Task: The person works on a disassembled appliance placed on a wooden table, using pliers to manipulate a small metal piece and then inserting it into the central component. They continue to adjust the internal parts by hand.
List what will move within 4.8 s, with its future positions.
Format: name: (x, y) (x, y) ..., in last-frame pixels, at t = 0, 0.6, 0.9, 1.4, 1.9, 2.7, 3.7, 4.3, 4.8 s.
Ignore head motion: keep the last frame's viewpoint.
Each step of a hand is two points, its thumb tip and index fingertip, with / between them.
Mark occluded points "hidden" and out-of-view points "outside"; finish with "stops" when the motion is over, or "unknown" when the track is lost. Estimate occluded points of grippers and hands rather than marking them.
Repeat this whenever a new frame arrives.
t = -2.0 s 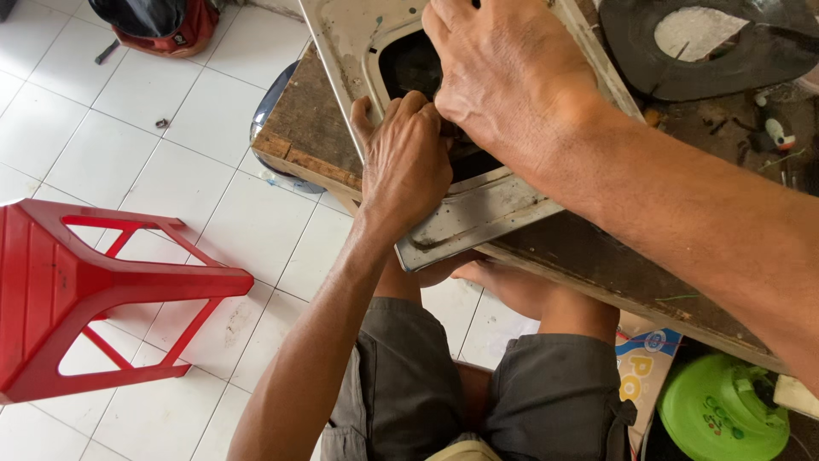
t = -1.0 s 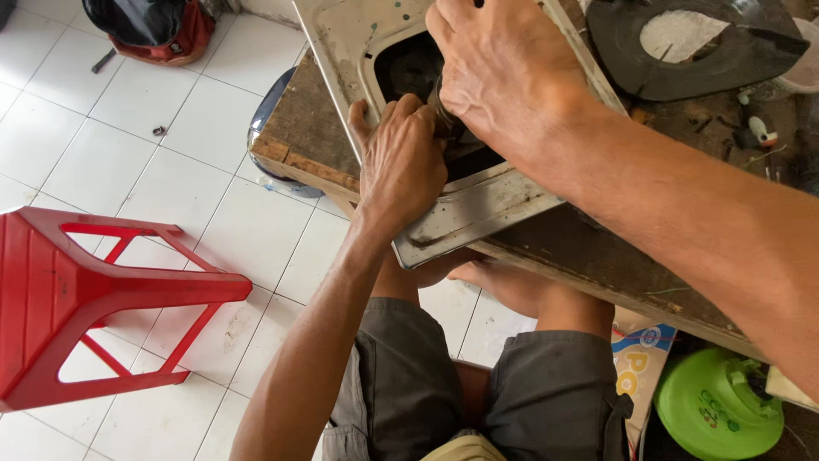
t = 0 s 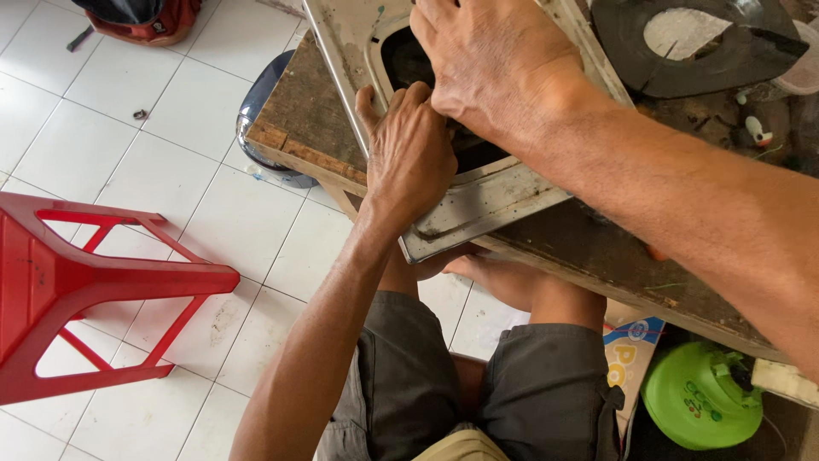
square metal gas stove body: (463, 79) (470, 77) (475, 76) (485, 75) (481, 77) (486, 76) (486, 82) (486, 81) (505, 82)
blue-handled long-nose pliers: hidden (542, 100) (580, 141) (571, 140) (559, 138) (562, 121) (525, 122) (638, 159) (717, 185)
left hand: (429, 132)/(438, 139) (444, 129)/(442, 138) (449, 123)/(446, 141) (446, 122)/(448, 131) (460, 126)/(443, 144) (451, 128)/(444, 144) (458, 124)/(447, 131) (456, 125)/(451, 127) (456, 132)/(464, 83)
right hand: (500, 79)/(471, 53) (585, 111)/(598, 63) (560, 178)/(561, 173) (555, 166)/(543, 176) (559, 170)/(587, 142) (621, 122)/(601, 85) (569, 102)/(563, 95) (574, 102)/(564, 103) (703, 214)/(753, 170)

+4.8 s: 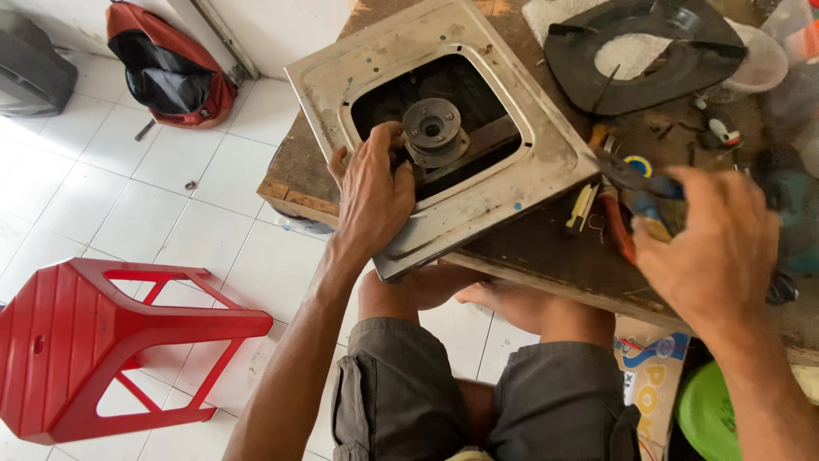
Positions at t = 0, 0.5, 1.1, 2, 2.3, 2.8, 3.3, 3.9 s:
blue-handled long-nose pliers: (646, 192) (664, 234) (665, 227) (677, 218) stops
left hand: (401, 175)/(403, 136) (456, 140)/(426, 122) (453, 145)/(424, 110) (404, 211)/(330, 186) (377, 187)/(329, 153) (415, 163)/(379, 103) (435, 176)/(390, 109) (379, 250)/(309, 221)
right hand: (644, 220)/(676, 174) (652, 256)/(697, 222) (644, 239)/(697, 217) (551, 168)/(578, 131) (537, 205)/(568, 165) (508, 251)/(548, 174) (488, 246)/(519, 165) (481, 148)/(529, 110)

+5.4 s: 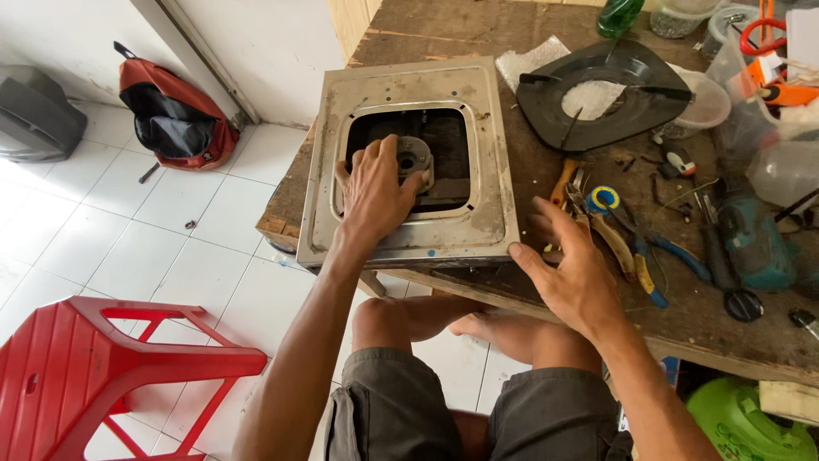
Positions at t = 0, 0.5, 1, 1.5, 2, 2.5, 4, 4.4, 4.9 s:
blue-handled long-nose pliers: (642, 239) (642, 239) (642, 239) (642, 239) (642, 239) (642, 239) (649, 247) (698, 198) (582, 278)
short piece of metal wire: hidden hidden hidden hidden hidden hidden (462, 265) (466, 260) (482, 255)
left hand: (424, 172)/(395, 138) (431, 178)/(406, 155) (435, 181)/(411, 157) (433, 185)/(405, 149) (485, 254)/(490, 217) (530, 329)/(532, 289) (449, 259)/(454, 271) (455, 262)/(459, 265) (474, 257)/(479, 256)
right hand: (511, 243)/(538, 197) (530, 266)/(544, 227) (581, 252)/(584, 239) (579, 254)/(582, 243) (574, 275)/(579, 269) (575, 273)/(582, 269) (619, 252)/(663, 239) (702, 195)/(689, 189) (566, 297)/(574, 251)

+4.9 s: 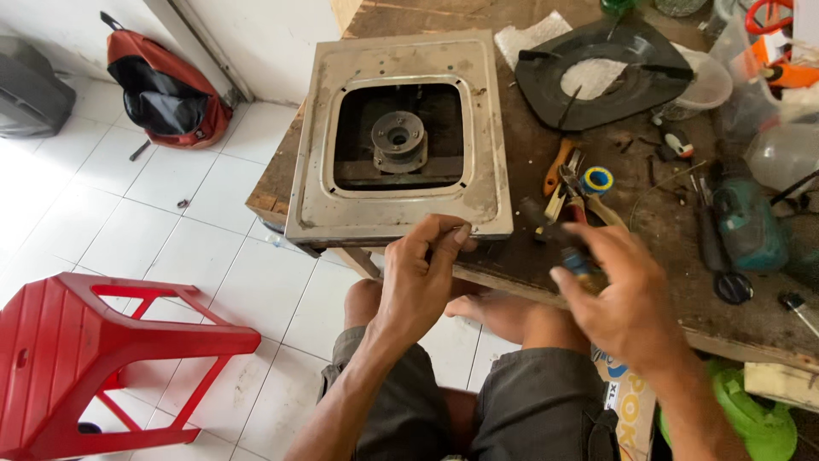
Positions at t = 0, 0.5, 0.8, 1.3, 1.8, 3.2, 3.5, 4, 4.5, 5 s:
blue-handled long-nose pliers: (572, 256) (534, 272) (534, 278) (550, 280) (531, 316) (532, 326) (529, 312) (546, 277) (548, 269) (647, 241)
short piece of metal wire: (471, 230) (473, 237) (473, 242) (473, 248) (487, 255) (492, 269) (478, 261) (476, 262) (480, 254) hidden
left hand: (463, 232)/(468, 232) (458, 241)/(464, 242) (462, 244)/(465, 250) (459, 237)/(466, 250) (469, 246)/(484, 249) (474, 255)/(492, 261) (473, 250)/(478, 255) (468, 252)/(474, 266) (466, 253)/(459, 274) (435, 269)/(423, 299)
right hand: (555, 274)/(565, 229) (544, 296)/(529, 247) (548, 303)/(531, 253) (549, 280)/(554, 251) (515, 341)/(498, 317) (516, 351)/(495, 336) (510, 321)/(496, 293) (583, 286)/(540, 262) (590, 281)/(554, 254) (670, 266)/(655, 229)

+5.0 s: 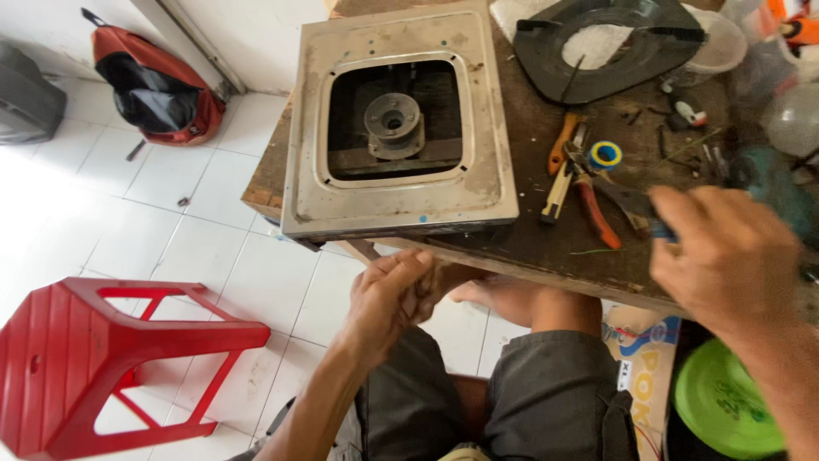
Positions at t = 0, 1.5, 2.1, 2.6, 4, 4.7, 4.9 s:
blue-handled long-nose pliers: (653, 215) (545, 242) (541, 274) (550, 239) (554, 249) (520, 291) (516, 296)
short piece of metal wire: hidden (494, 258) (489, 272) (461, 254) (478, 281) (468, 251) (472, 253)
left hand: (432, 256)/(420, 287) (481, 265)/(497, 274) (477, 276)/(463, 310) (448, 266)/(461, 284) (443, 259)/(446, 289) (455, 270)/(458, 277) (459, 271)/(464, 275)
right hand: (678, 240)/(661, 202) (509, 247)/(522, 225) (505, 264)/(519, 247) (506, 252)/(511, 236) (502, 267)/(525, 240) (494, 309)/(494, 277) (491, 303)/(485, 275)

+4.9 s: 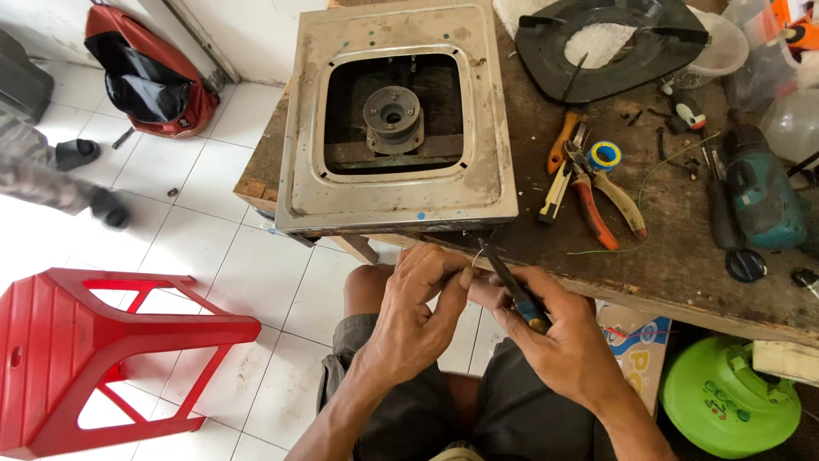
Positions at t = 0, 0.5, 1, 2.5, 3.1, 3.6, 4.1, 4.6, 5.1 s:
blue-handled long-nose pliers: (522, 300) (512, 295) (512, 292) (519, 277) (547, 274) (581, 266) (554, 271) (548, 265) (521, 280)
short piece of metal wire: (479, 255) (469, 262) (479, 265) (486, 258) (507, 258) (546, 234) (549, 223) (537, 230) hidden
left hand: (467, 273)/(471, 277) (468, 271)/(465, 285) (472, 273)/(481, 269) (480, 273)/(486, 280) (497, 266)/(506, 262) (532, 244)/(531, 246) (532, 239)/(536, 235) (523, 244)/(528, 249) (510, 214)/(514, 219)
right hand: (497, 306)/(491, 277) (488, 296)/(490, 271) (481, 296)/(484, 269) (537, 272)/(529, 263) (543, 272)/(551, 246) (567, 291)/(550, 254) (540, 288)/(521, 247) (532, 287)/(524, 263) (500, 301)/(523, 275)

